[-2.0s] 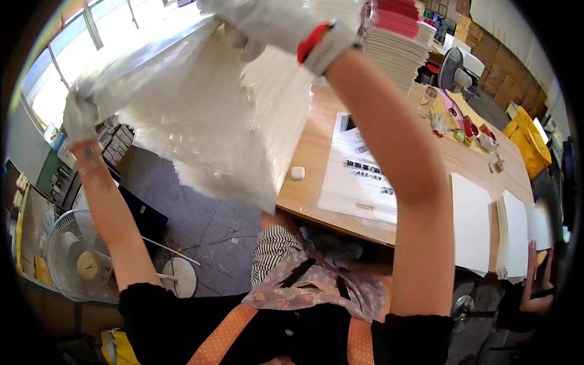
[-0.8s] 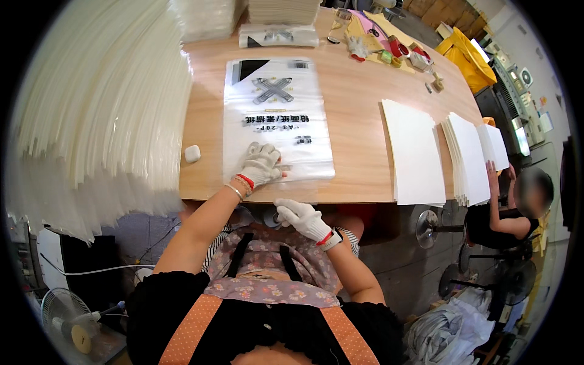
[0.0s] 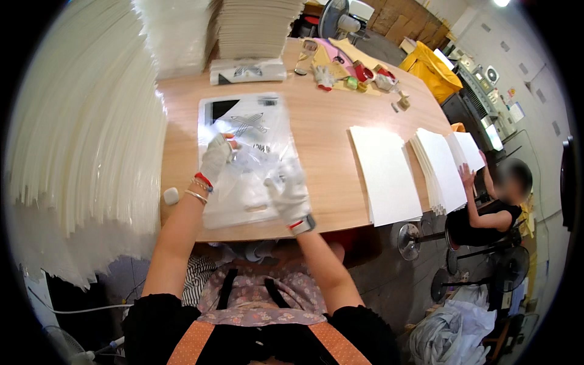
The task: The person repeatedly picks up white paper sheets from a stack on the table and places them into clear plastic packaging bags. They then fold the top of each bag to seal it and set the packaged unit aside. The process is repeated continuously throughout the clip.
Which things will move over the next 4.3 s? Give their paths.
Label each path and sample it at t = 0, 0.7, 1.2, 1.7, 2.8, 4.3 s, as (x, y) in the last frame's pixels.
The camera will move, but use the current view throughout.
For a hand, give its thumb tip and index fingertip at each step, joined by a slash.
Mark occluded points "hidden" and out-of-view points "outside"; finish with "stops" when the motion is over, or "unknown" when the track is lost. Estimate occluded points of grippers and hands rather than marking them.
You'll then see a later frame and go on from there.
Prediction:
clear printed plastic bag: (248, 157) (257, 163) (257, 163) (257, 163) (247, 155) (272, 213)
sheaf of white paper: (387, 173) (387, 173) (388, 176) (363, 203) (308, 213) (271, 216)
left hand: (232, 140)/(235, 140) (226, 170)/(222, 146) (292, 240)/(301, 231) (326, 224)/(331, 226) (298, 180)/(300, 164) (239, 263)/(241, 263)
right hand: (266, 181)/(275, 171) (366, 220)/(373, 208) (371, 225)/(382, 208) (349, 233)/(350, 227) (317, 229)/(318, 218) (315, 254)/(311, 248)

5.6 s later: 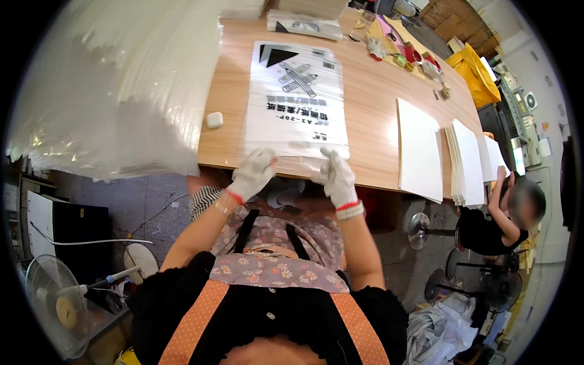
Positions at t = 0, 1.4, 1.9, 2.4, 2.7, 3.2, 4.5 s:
clear printed plastic bag: (297, 111) (313, 104) (313, 111) (313, 111) (313, 111) (313, 111) (315, 117)
sheaf of white paper: (421, 149) (421, 149) (421, 149) (418, 149) (391, 177) (375, 174) (306, 162)
left hand: (273, 165)/(271, 159) (320, 71)/(320, 66) (283, 103)/(285, 83) (327, 176)/(331, 170) (353, 176)/(356, 176) (335, 229)/(346, 204) (275, 143)/(279, 136)
right hand: (335, 152)/(322, 149) (291, 116)/(300, 106) (387, 185)/(404, 173) (411, 172)/(411, 173) (363, 198)/(365, 191) (353, 197)/(351, 193) (352, 155)/(357, 147)

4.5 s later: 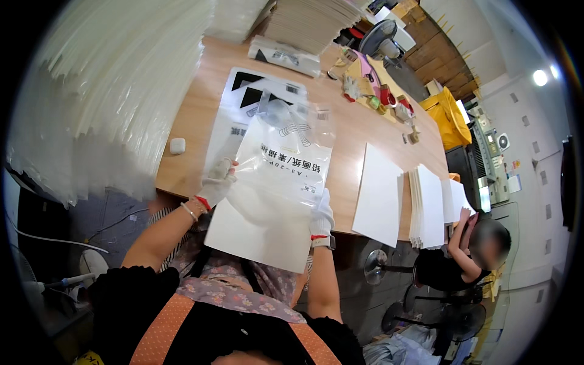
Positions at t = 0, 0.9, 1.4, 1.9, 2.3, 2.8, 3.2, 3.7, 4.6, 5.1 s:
clear printed plastic bag: (285, 160) (262, 197) (169, 77) hidden hidden hidden hidden hidden hidden hidden
sheaf of white paper: (269, 201) (263, 198) (167, 78) hidden hidden hidden hidden hidden hidden hidden
clear printed plastic bag: (239, 123) (239, 123) (239, 123) (239, 123) (239, 123) (272, 160) (276, 160) (277, 149) (303, 164) (303, 164)
sheaf of white paper: (380, 193) (380, 193) (380, 193) (380, 193) (380, 193) (380, 193) (380, 193) (380, 193) (380, 193) (375, 205)
left hand: (242, 178)/(247, 171) (209, 216)/(211, 214) (65, 156)/(58, 130) unknown
right hand: (314, 202)/(321, 194) (300, 255)/(302, 245) (313, 135)/(302, 110) unknown

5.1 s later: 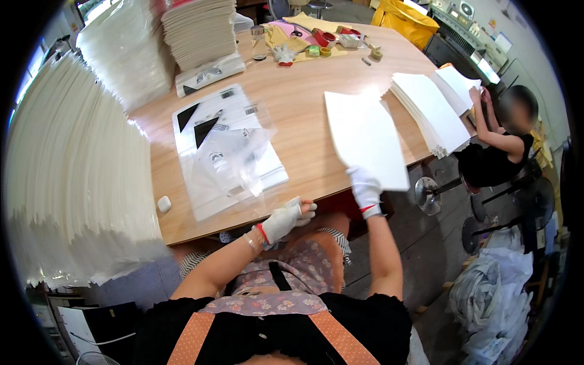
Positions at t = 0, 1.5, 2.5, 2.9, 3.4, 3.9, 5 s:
clear printed plastic bag: (233, 157) (252, 157) (248, 204) (246, 205) (46, 205) hidden hidden
sheaf of white paper: (367, 139) (280, 183) (248, 204) (248, 203) (60, 180) hidden hidden
left hand: (303, 205)/(310, 203) (311, 211)/(313, 201) (219, 278)/(219, 274) (215, 249)/(216, 250) unknown
right hand: (353, 176)/(352, 173) (308, 215)/(313, 204) (310, 260)/(306, 246) (309, 230)/(305, 222) (113, 129)/(116, 102) unknown

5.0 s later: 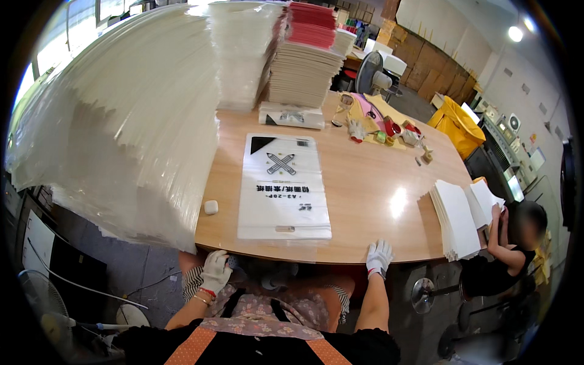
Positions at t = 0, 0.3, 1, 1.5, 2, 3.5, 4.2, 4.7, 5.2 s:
left hand: (229, 267)/(227, 259) (246, 223)/(242, 214) (247, 228)/(245, 219) stops
right hand: (374, 247)/(383, 242) (376, 239)/(387, 235) (382, 237)/(389, 234) (379, 236)/(385, 234) stops

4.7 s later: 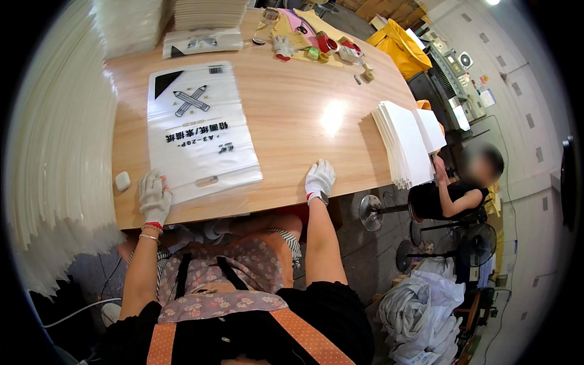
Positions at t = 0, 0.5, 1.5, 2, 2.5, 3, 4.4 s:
thick staggered stack of white paper: (404, 143) (404, 143) (404, 143) (358, 141) (353, 145) (357, 144) (337, 147)
left hand: (164, 189)/(161, 181) (164, 189)/(161, 181) (166, 188)/(162, 180) (183, 182)/(180, 161) (329, 147)/(326, 153) (339, 139)/(331, 144) (306, 142)/(303, 142)
right hand: (314, 165)/(320, 161) (315, 165)/(320, 161) (269, 186)/(278, 171) (396, 144)/(408, 143) (388, 148)/(393, 152) (391, 152)/(389, 149) (371, 146)/(373, 154)

